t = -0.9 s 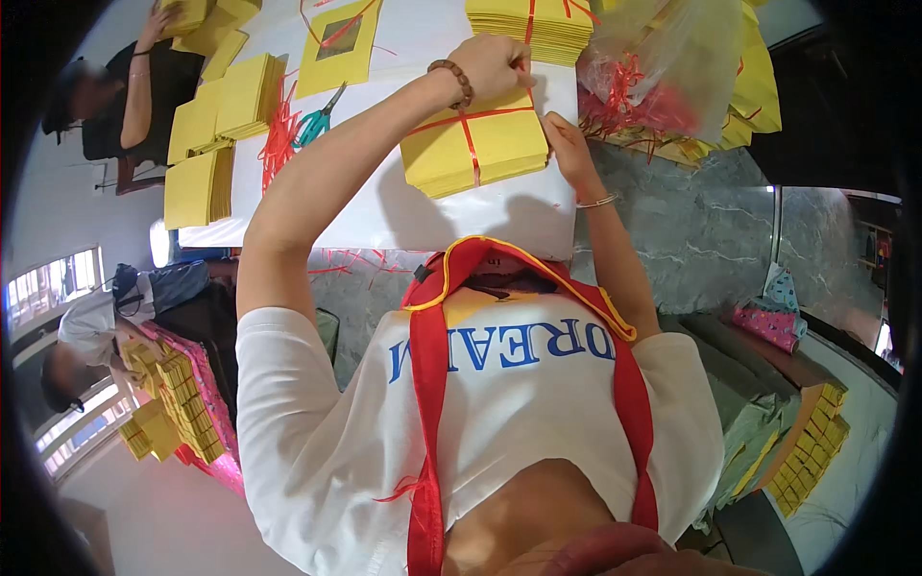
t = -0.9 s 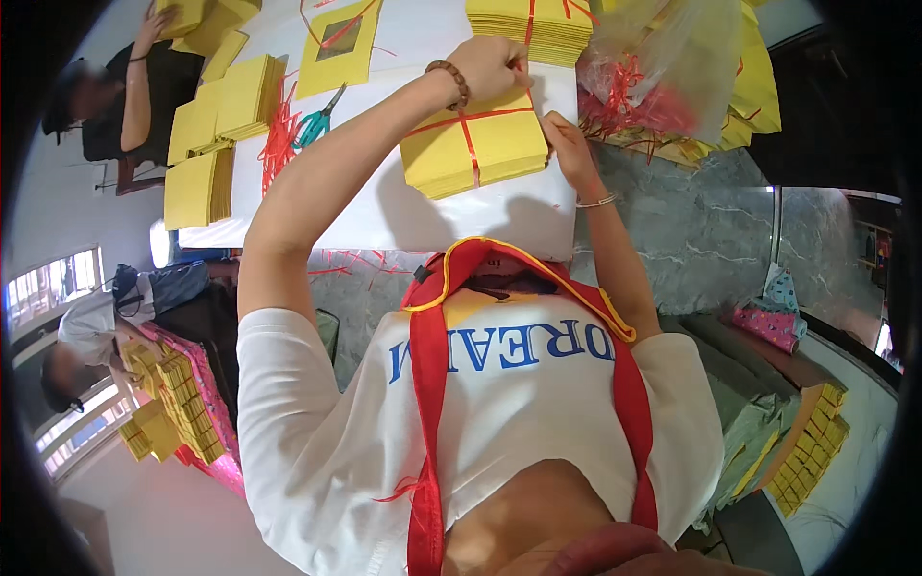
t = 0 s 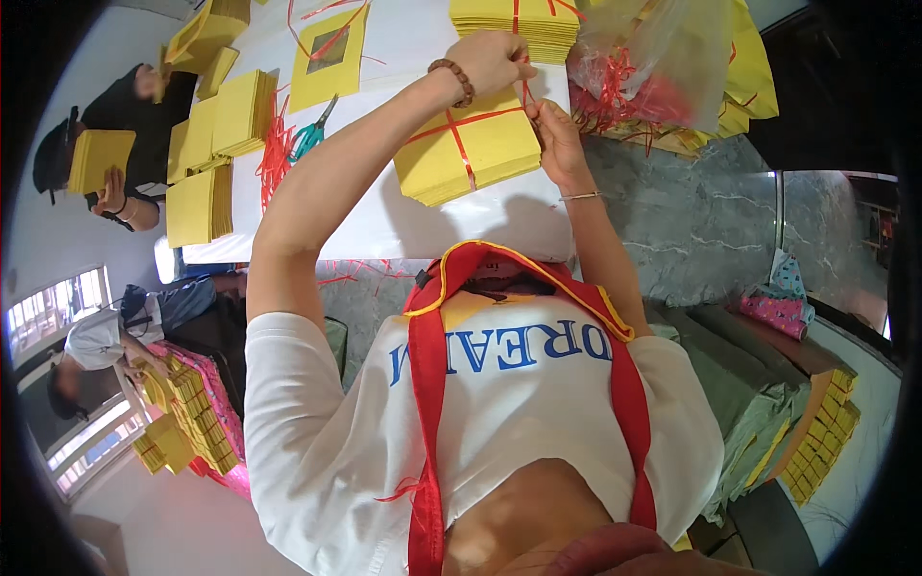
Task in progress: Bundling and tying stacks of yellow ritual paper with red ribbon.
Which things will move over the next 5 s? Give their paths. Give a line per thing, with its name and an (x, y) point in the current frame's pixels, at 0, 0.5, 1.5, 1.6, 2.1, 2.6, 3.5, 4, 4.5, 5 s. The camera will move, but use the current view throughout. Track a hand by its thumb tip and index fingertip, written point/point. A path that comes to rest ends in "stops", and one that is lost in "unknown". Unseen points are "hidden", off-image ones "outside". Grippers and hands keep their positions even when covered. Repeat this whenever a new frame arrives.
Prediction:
yellow paper stack tied with red ribbon: (467, 147) (467, 147) (467, 147) (467, 147) (467, 147) (467, 147) (467, 147) (467, 147) (434, 135) (413, 140)
red tying ribbon: (497, 112) (492, 115) (496, 112) (500, 111) (498, 109) (497, 110) (497, 110) (452, 130) (450, 99) (438, 133)
left hand: (535, 74)/(510, 70) (572, 85)/(555, 81) (521, 93)/(513, 94) (520, 99)/(515, 100) (523, 93)/(521, 93) (528, 95)/(523, 90) (511, 80)/(511, 81) (341, 67)/(353, 51) (366, 133)/(403, 116) (335, 105)/(363, 103)
right hand: (545, 103)/(531, 109) (530, 98)/(520, 91) (534, 110)/(538, 107) (534, 110)/(540, 106) (531, 105)/(537, 97) (528, 106)/(536, 103) (530, 126)/(534, 124) (589, 111)/(542, 97) (543, 92)/(505, 90) (512, 76)/(479, 80)

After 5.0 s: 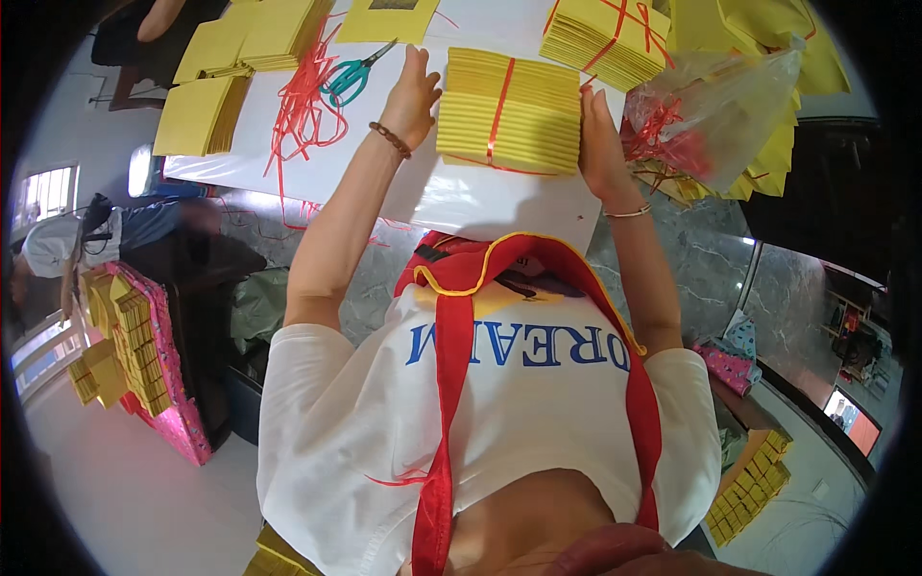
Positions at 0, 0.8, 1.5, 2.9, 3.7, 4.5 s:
yellow paper stack tied with red ribbon: (510, 112) (494, 94) (498, 92) (503, 92) (500, 115) (497, 116)
left hand: (411, 46)/(426, 56) (454, 147)/(454, 134) (491, 154)/(491, 137) (410, 71)/(429, 56) (405, 79)/(425, 58) (414, 84)/(441, 76)
right hand: (599, 89)/(559, 79) (518, 143)/(529, 94) (515, 137)/(525, 99) (581, 105)/(558, 90) (583, 108)/(567, 83) (567, 103)/(554, 89)

